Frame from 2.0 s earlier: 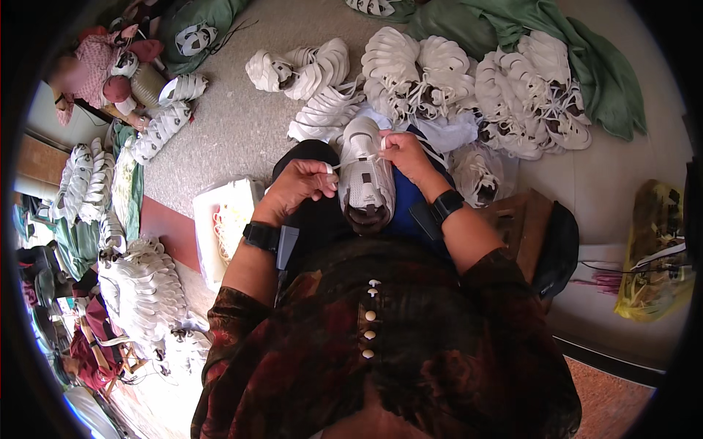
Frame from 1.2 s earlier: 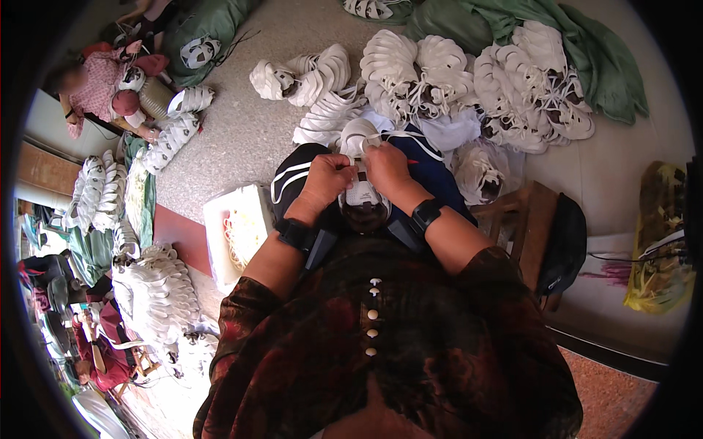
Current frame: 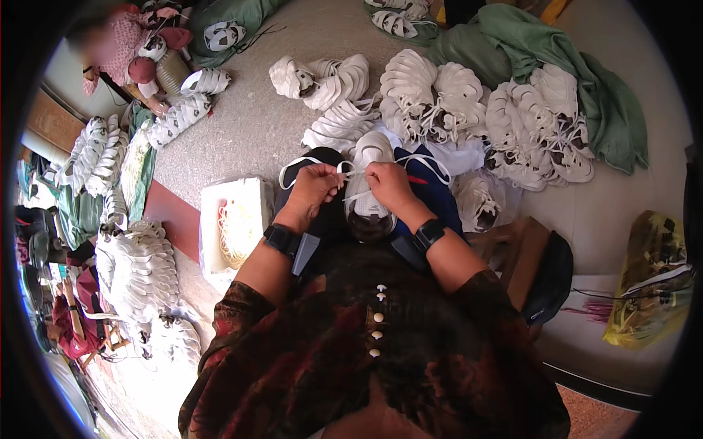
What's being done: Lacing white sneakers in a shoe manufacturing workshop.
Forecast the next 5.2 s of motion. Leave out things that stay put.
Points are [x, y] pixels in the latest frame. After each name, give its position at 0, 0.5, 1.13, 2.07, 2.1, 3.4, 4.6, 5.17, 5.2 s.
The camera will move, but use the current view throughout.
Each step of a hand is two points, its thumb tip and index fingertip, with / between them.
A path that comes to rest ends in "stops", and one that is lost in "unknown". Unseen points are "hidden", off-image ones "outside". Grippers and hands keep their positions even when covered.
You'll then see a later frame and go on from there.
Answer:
white shoelace: [356, 172] [362, 168] [364, 168] [363, 172] [364, 173] [393, 157] [385, 171] [384, 179] [384, 179]
left hand: [344, 180]/[341, 180] [356, 164]/[354, 160] [359, 166]/[355, 165] [352, 178]/[357, 173] [352, 178]/[357, 173] [356, 180]/[356, 176] [381, 175]/[382, 166] [382, 191]/[386, 181] [382, 191]/[385, 182]
right hand: [368, 177]/[368, 173] [370, 179]/[370, 165] [375, 173]/[370, 167] [365, 182]/[370, 178] [365, 182]/[370, 177] [467, 132]/[458, 139] [382, 182]/[380, 189] [378, 190]/[378, 196] [379, 190]/[378, 196]

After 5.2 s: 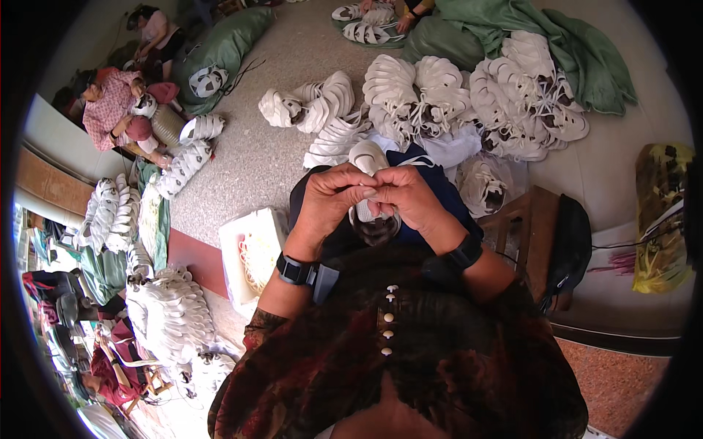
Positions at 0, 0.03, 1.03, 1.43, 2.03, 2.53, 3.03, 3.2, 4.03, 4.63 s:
white shoelace: [371, 181] [371, 181] [405, 128] [414, 123] [411, 132] [341, 209] [373, 209] [372, 209] [371, 212] [382, 215]
left hand: [372, 193]/[373, 183] [371, 193]/[373, 184] [355, 186]/[352, 177] [359, 176]/[357, 176] [350, 160]/[352, 168] [386, 212]/[382, 216] [383, 212]/[383, 219] [385, 209]/[380, 218] [381, 208]/[384, 215] [398, 230]/[387, 233]
right hand: [369, 193]/[370, 198] [369, 193]/[370, 199] [579, 44]/[534, 35] [610, 23]/[544, 5] outside [290, 199]/[270, 171] [378, 174]/[378, 172] [377, 177]/[377, 178] [369, 174]/[371, 178] [360, 173]/[373, 173]

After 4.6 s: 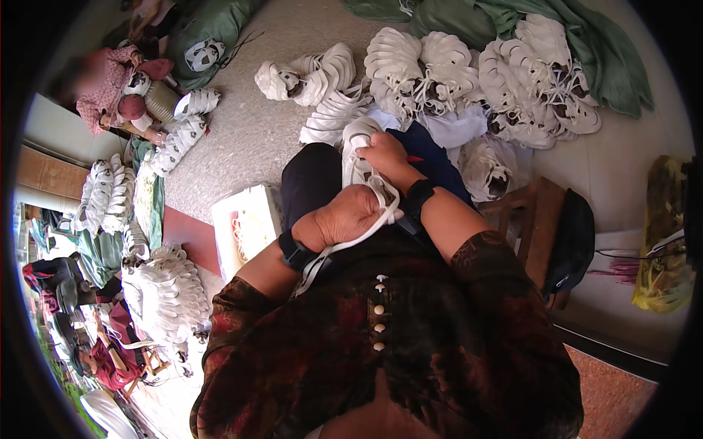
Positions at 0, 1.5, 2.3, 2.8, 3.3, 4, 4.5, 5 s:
white shoelace: [379, 198] [378, 198] [374, 195] [337, 183] [363, 166] [366, 157] stops
left hand: [395, 218]/[383, 219] [401, 227]/[390, 221] [400, 229]/[392, 223] [290, 203]/[295, 223] [232, 245]/[236, 253] [349, 156]/[344, 155] [268, 194]/[269, 195] [202, 274]/[201, 273]
right hand: [357, 151]/[372, 151] [363, 170]/[373, 168] [363, 163]/[358, 159] [389, 146]/[384, 155] [484, 164]/[488, 171] [388, 154]/[385, 153] [464, 155]/[463, 154] [582, 181]/[582, 184]

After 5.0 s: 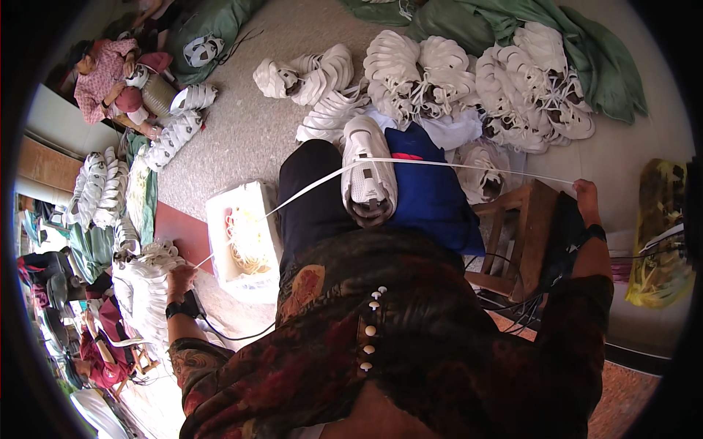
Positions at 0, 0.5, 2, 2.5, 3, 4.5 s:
left hand: [194, 270]/[194, 270] [228, 251]/[227, 256] [348, 162]/[342, 165] [350, 159]/[345, 160] [355, 175]/[349, 171] [251, 195]/[248, 196]
right hand: [576, 185]/[575, 188] [503, 168]/[508, 173] [384, 170]/[386, 166] [384, 164]/[386, 164] [362, 166]/[361, 162] [533, 163]/[532, 164]

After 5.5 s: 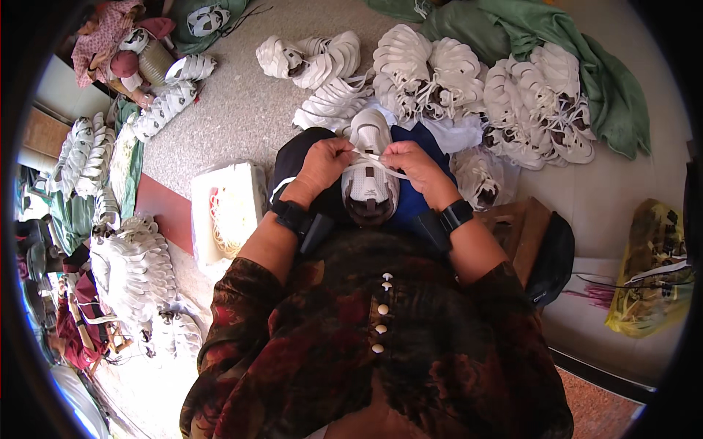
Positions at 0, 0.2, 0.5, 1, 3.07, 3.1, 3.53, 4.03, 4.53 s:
left hand: [353, 155]/[350, 155] [357, 154]/[348, 159] [354, 153]/[342, 156] [350, 147]/[352, 148] [349, 162]/[349, 157] [347, 163]/[347, 159] [288, 173]/[288, 170] [208, 218]/[207, 218] [195, 254]/[195, 257]
right hand: [381, 156]/[382, 160] [381, 150]/[383, 156] [384, 149]/[383, 151] [382, 153]/[386, 161] [397, 159]/[399, 159] [400, 162]/[403, 161] [415, 177]/[426, 175] [485, 175]/[485, 180] [546, 196]/[543, 199]

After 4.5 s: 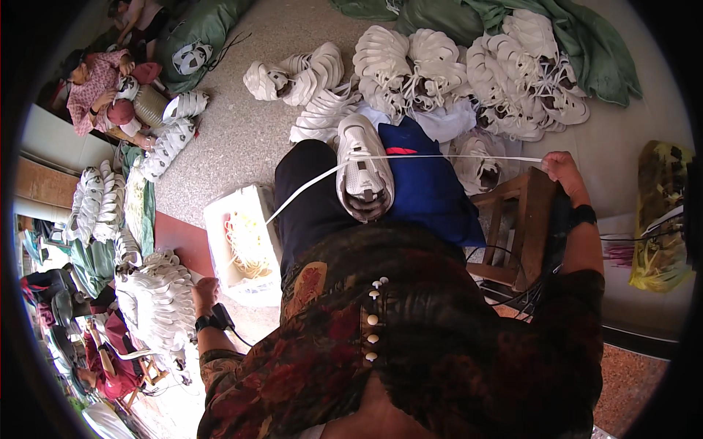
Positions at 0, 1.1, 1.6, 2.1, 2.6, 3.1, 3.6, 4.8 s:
white shoelace: [365, 157] [356, 152] [357, 156] [369, 153] [351, 160] [347, 160] [350, 160] [363, 155]
left hand: [216, 279]/[216, 281] [341, 166]/[338, 171] [340, 167]/[337, 171] [371, 165]/[365, 166] [343, 185]/[339, 188] [339, 161]/[339, 158] [344, 162]/[338, 161] [347, 167]/[347, 161]
right hand: [544, 161]/[543, 165] [378, 152]/[379, 153] [374, 157]/[379, 158] [375, 166]/[378, 166] [363, 165]/[365, 161] [355, 171]/[354, 164] [357, 167]/[358, 164] [398, 136]/[402, 137]

